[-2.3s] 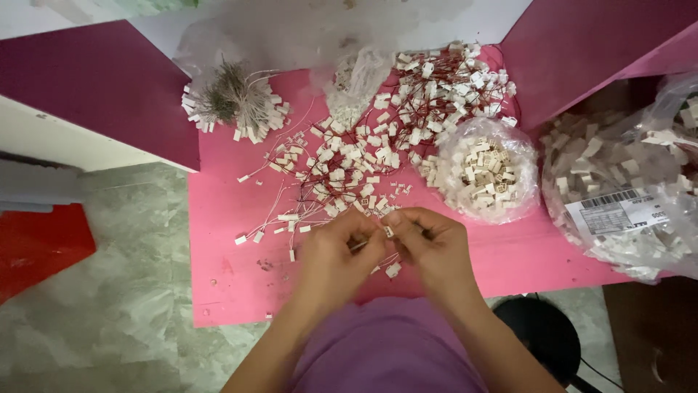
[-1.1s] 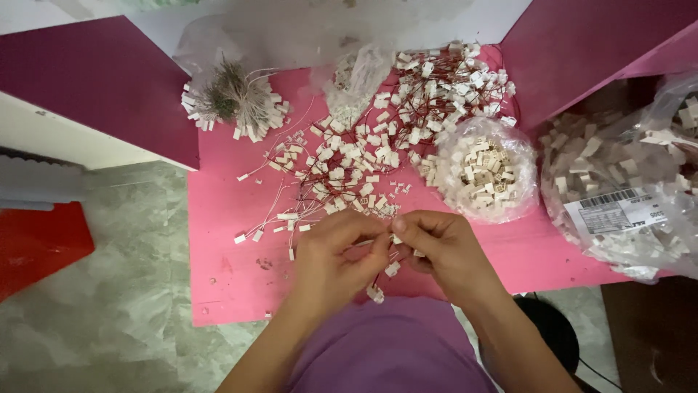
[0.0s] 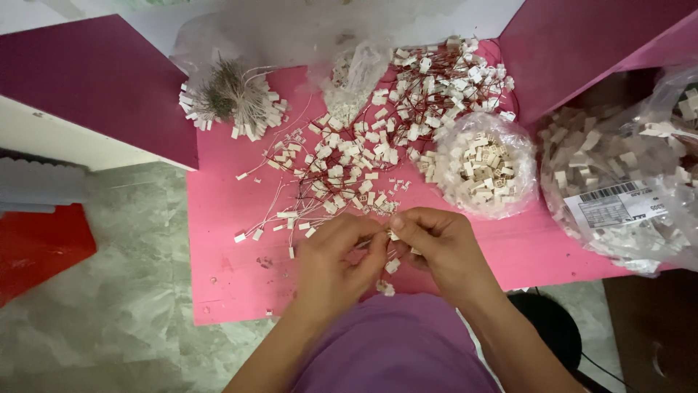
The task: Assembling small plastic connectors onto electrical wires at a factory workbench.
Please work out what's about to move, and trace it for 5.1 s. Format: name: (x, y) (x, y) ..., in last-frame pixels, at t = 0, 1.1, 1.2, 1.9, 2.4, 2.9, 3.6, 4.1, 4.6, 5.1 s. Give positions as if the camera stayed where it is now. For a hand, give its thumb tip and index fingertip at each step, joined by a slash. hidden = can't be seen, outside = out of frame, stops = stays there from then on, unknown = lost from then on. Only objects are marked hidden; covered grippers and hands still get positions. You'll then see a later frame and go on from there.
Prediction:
white wire pair with white connectors: (385, 262) (393, 243) (404, 243) (404, 247) (390, 225) (391, 221) (394, 221) (382, 213) (382, 220) (386, 228)
small white connector housing: hidden hidden hidden hidden hidden hidden (423, 224) (420, 225) (419, 231) (423, 243)
left hand: (382, 238)/(381, 229) (367, 224)/(370, 219) (364, 222)/(364, 221) (391, 214)/(392, 209) (391, 204)/(396, 201) (390, 211)/(396, 204) (395, 207)/(401, 195) (391, 215)/(391, 200) (390, 221)/(394, 207) (393, 234)/(397, 216)
right hand: (399, 221)/(390, 233) (429, 226)/(421, 236) (444, 229)/(437, 236) (430, 231)/(431, 241) (400, 213)/(393, 214) (404, 207)/(397, 210) (411, 202)/(401, 203) (409, 198)/(405, 203) (409, 205)/(411, 209) (411, 217)/(414, 225)

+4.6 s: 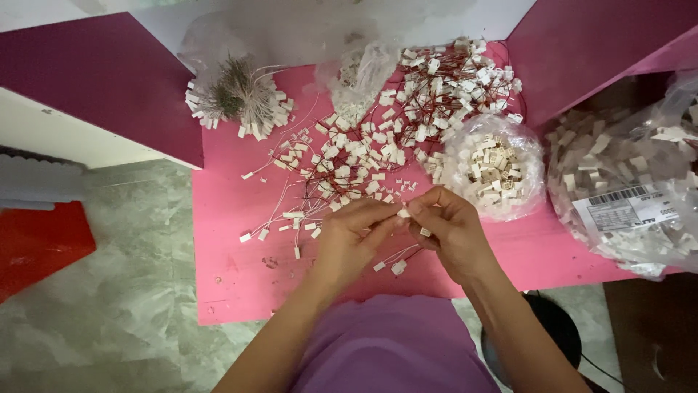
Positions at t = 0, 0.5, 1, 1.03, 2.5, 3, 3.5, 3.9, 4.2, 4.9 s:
white wire pair with white connectors: (388, 221) (399, 228) (403, 234) (404, 234) (397, 235) stops
red wire pair with white connectors: hidden hidden hidden hidden hidden hidden (327, 167) (326, 166) (338, 173) (361, 191)
small white connector housing: (425, 231) (429, 244) (431, 248) (431, 248) hidden hidden hidden hidden hidden (395, 214)
left hand: (398, 222)/(402, 208) (401, 235)/(404, 217) (405, 243)/(405, 224) (405, 242)/(406, 226) (331, 186)/(330, 181) (347, 206)/(352, 195) (309, 138)/(316, 135) (303, 139)/(312, 140) (333, 156)/(325, 149) (362, 188)/(368, 181)
right hand: (416, 206)/(417, 210) (418, 218)/(421, 226) (422, 220)/(418, 225) (422, 220)/(416, 224) (461, 233)/(457, 236) (399, 213)/(398, 207) (350, 174)/(357, 150) (343, 172)/(348, 161) (355, 167)/(353, 175) (377, 188)/(372, 194)

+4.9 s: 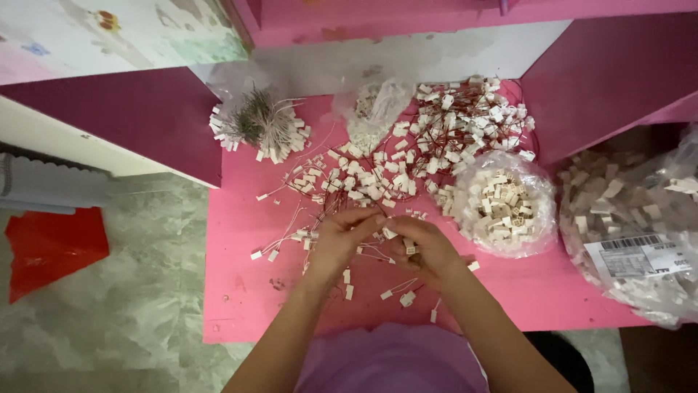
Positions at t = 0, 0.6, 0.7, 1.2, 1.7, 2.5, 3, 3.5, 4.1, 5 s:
red wire pair with white connectors: (376, 224) (395, 231) (396, 234) (403, 233) (395, 263) (389, 264) (391, 265) (394, 270) (390, 278) (390, 269)
small white connector housing: (410, 248) (423, 275) (423, 277) hidden hidden hidden (416, 245) (428, 252) (423, 261) (423, 256)
left hand: (378, 220)/(384, 214) (377, 209)/(388, 204) (377, 211)/(386, 212) (394, 219)/(397, 214) (409, 255)/(411, 251) (402, 259)/(398, 261) (397, 269)/(397, 267) (397, 272)/(397, 272) (396, 278)/(392, 280) (405, 259)/(404, 262)
right hand: (393, 222)/(387, 227) (406, 251)/(414, 267) (407, 252)/(416, 269) (422, 251)/(418, 240) (432, 237)/(424, 231) (427, 243)/(417, 240) (434, 251)/(421, 236) (444, 248)/(428, 242) (436, 259)/(421, 254) (433, 257)/(420, 248)

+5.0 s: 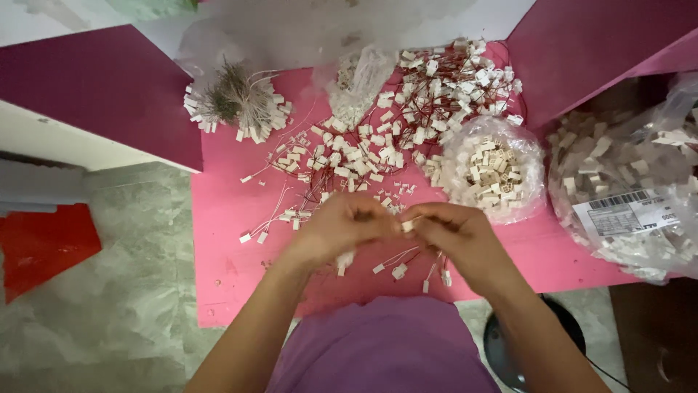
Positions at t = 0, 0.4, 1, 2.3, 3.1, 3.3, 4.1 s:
red wire pair with white connectors: (375, 240) (423, 237) (412, 237) (396, 233) (360, 271) (337, 276) (361, 308)
white wire pair with white connector: (263, 225) (263, 225) (263, 225) (263, 225) (287, 240) (325, 216) (342, 230)
small white connector housing: (409, 225) (448, 230) (404, 228) (399, 228) (370, 251) (344, 256) (374, 279)
left hand: (390, 230)/(390, 233) (382, 218)/(381, 215) (392, 216)/(391, 205) (391, 234)/(390, 220) (281, 231)/(289, 226) (326, 227)/(333, 225) (331, 189)/(343, 184)
right hand: (419, 226)/(406, 218) (458, 221)/(448, 227) (407, 218)/(400, 226) (405, 222)/(409, 227) (360, 231)/(364, 246) (340, 244)/(337, 244) (361, 263)/(363, 277)

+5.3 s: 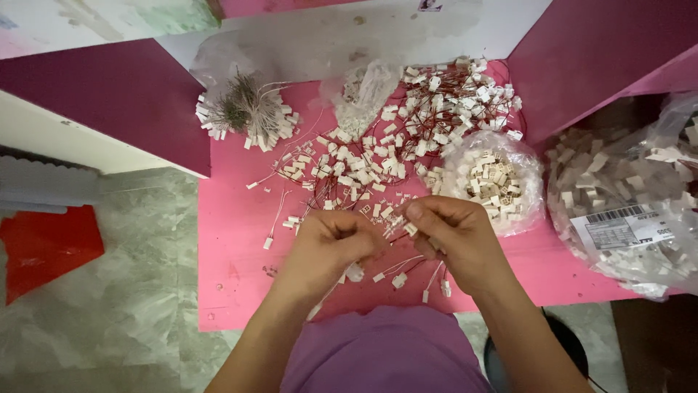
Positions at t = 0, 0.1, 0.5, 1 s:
red wire pair with white connectors: (384, 246) (387, 246) (393, 236) (392, 233)
white wire pair with white connector: (330, 291) (333, 294) (340, 298) (346, 297)
right hand: (414, 210)/(404, 215) (417, 206)/(405, 215) (407, 215)/(402, 214) (399, 225)/(395, 225)

